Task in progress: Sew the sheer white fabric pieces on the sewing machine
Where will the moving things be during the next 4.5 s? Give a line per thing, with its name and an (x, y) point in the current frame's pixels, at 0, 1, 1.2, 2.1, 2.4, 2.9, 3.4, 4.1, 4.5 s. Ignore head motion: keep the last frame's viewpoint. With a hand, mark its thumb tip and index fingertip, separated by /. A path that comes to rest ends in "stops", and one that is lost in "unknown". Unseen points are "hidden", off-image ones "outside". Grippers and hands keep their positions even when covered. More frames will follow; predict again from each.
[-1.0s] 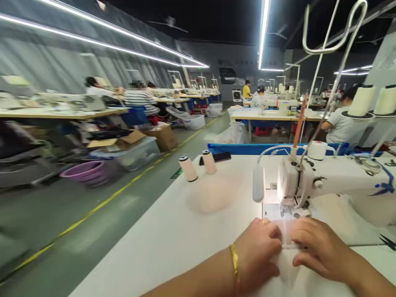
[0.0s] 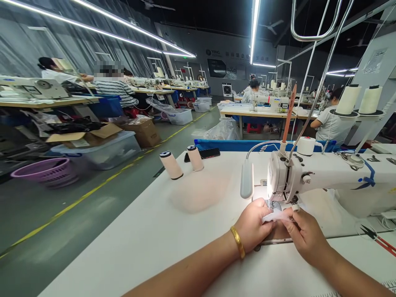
sheer white fabric piece: (277, 218) (275, 233) (273, 229) (273, 230) (273, 224) (273, 224) (273, 220) (272, 213) (269, 217)
left hand: (271, 221)/(269, 229) (270, 229)/(274, 233) (271, 225)/(272, 228) (264, 233)/(270, 241) (263, 229)/(271, 232) (264, 230)/(272, 235) (266, 222)/(269, 229) (266, 212)/(267, 221) (273, 228)/(263, 217)
right hand: (286, 218)/(282, 224) (286, 233)/(280, 236) (285, 229)/(276, 229) (284, 235)/(278, 240) (285, 228)/(276, 231) (287, 229)/(274, 229) (286, 224)/(275, 225) (285, 219)/(274, 215) (285, 221)/(273, 215)

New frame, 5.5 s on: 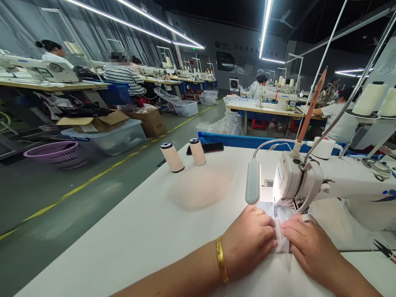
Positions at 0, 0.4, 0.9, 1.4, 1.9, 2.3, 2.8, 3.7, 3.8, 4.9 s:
sheer white fabric piece: (280, 237) (280, 233) (279, 230) (281, 223) (279, 235) (278, 226) (278, 223) (270, 212) (269, 211) (262, 230)
left hand: (275, 242)/(276, 243) (274, 238)/(273, 238) (268, 230)/(269, 241) (276, 227)/(279, 229) (274, 244)/(277, 257) (274, 233)/(275, 242) (271, 230)/(275, 238) (265, 222)/(268, 210) (264, 223)/(266, 211) (251, 236)/(257, 225)
right hand: (296, 237)/(280, 237) (296, 233)/(279, 229) (284, 243)/(278, 236) (287, 226)/(287, 238) (287, 246)/(283, 249) (288, 234)/(279, 235) (290, 235)/(277, 234) (285, 227)/(274, 216) (286, 226)/(275, 216) (256, 253)/(261, 259)

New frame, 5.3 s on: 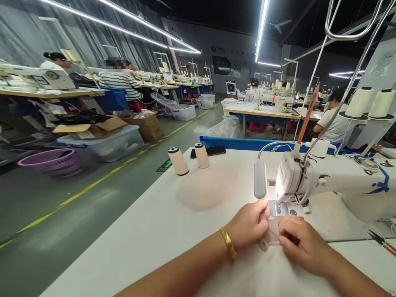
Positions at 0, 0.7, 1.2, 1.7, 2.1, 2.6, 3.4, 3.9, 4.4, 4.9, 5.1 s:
sheer white fabric piece: (273, 235) (275, 238) (277, 240) (277, 240) (278, 240) (279, 240) (282, 233) (280, 227) (279, 226) (280, 225) (280, 215)
left hand: (261, 225)/(264, 220) (277, 223)/(271, 229) (281, 224)/(270, 238) (280, 225)/(279, 238) (281, 227)/(284, 231) (281, 225)/(273, 232) (278, 228)/(278, 234) unknown
right hand: (280, 236)/(287, 244) (283, 225)/(283, 233) (283, 223)/(280, 227) (283, 225)/(281, 228) (283, 225)/(283, 233) (284, 222)/(285, 232) (287, 221)/(281, 227) (291, 217)/(281, 218) (291, 218)/(280, 214) (288, 225)/(283, 231) (287, 216)/(283, 222)

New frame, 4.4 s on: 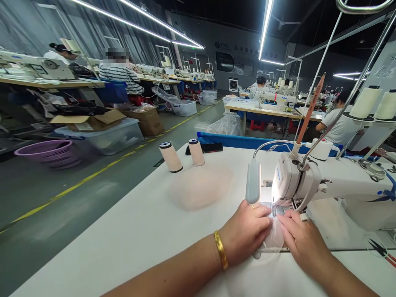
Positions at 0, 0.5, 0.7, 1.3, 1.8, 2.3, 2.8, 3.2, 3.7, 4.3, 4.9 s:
sheer white fabric piece: (275, 233) (275, 231) (275, 221) (275, 233) (274, 229) (274, 229) (275, 222) (274, 219) (271, 228) (287, 223) (275, 226)
left hand: (269, 227)/(272, 228) (261, 235)/(267, 243) (265, 226)/(271, 226) (268, 242)/(272, 252) (267, 234)/(273, 238) (268, 233)/(273, 238) (269, 221)/(271, 229) (268, 223)/(270, 228) (262, 215)/(260, 221) (273, 248)/(276, 239) (267, 235)/(273, 234)
right hand: (288, 224)/(276, 219) (284, 232)/(278, 239) (283, 223)/(279, 228) (288, 241)/(282, 251) (289, 234)/(280, 242) (291, 233)/(280, 241) (289, 226)/(276, 226) (291, 224)/(276, 219) (288, 226)/(285, 231) (303, 223)/(292, 226) (292, 234)/(275, 233)

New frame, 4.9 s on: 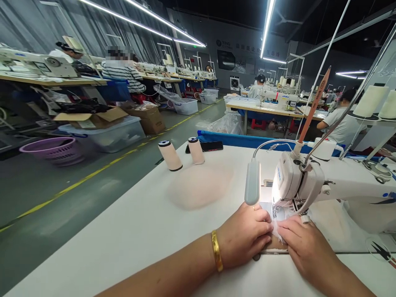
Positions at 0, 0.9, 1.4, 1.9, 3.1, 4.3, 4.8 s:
sheer white fabric piece: (276, 227) (274, 218) (274, 213) (267, 209) (193, 186) hidden hidden
sheer white fabric piece: hidden hidden hidden hidden hidden (327, 218) (336, 237)
left hand: (268, 236)/(274, 235) (269, 225)/(273, 231) (267, 218)/(271, 225) (275, 186)/(271, 183) (184, 163)/(184, 172) unknown
right hand: (293, 236)/(275, 234) (294, 232)/(276, 226) (294, 230)/(276, 224) (294, 229)/(277, 222) (203, 166)/(214, 166) (335, 239)/(326, 230) (347, 247)/(334, 244)

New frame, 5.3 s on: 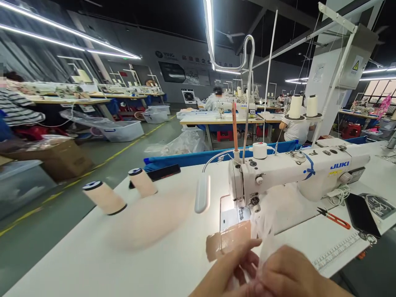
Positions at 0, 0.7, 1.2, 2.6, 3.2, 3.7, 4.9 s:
sheer white fabric piece: (266, 243) (243, 261) (246, 263) (248, 259) (244, 259) stops
left hand: (260, 292)/(262, 254) (222, 280)/(223, 276) (223, 273)/(234, 248) (244, 250)/(232, 255) (243, 237)/(231, 253) (244, 238)/(244, 249) (247, 243)/(241, 240)
right hand: (266, 292)/(257, 290) (275, 220)/(268, 225) (271, 253)/(263, 257) (247, 245)/(241, 233) (246, 237)/(250, 243) (247, 234)/(250, 240) (248, 239)/(252, 246)

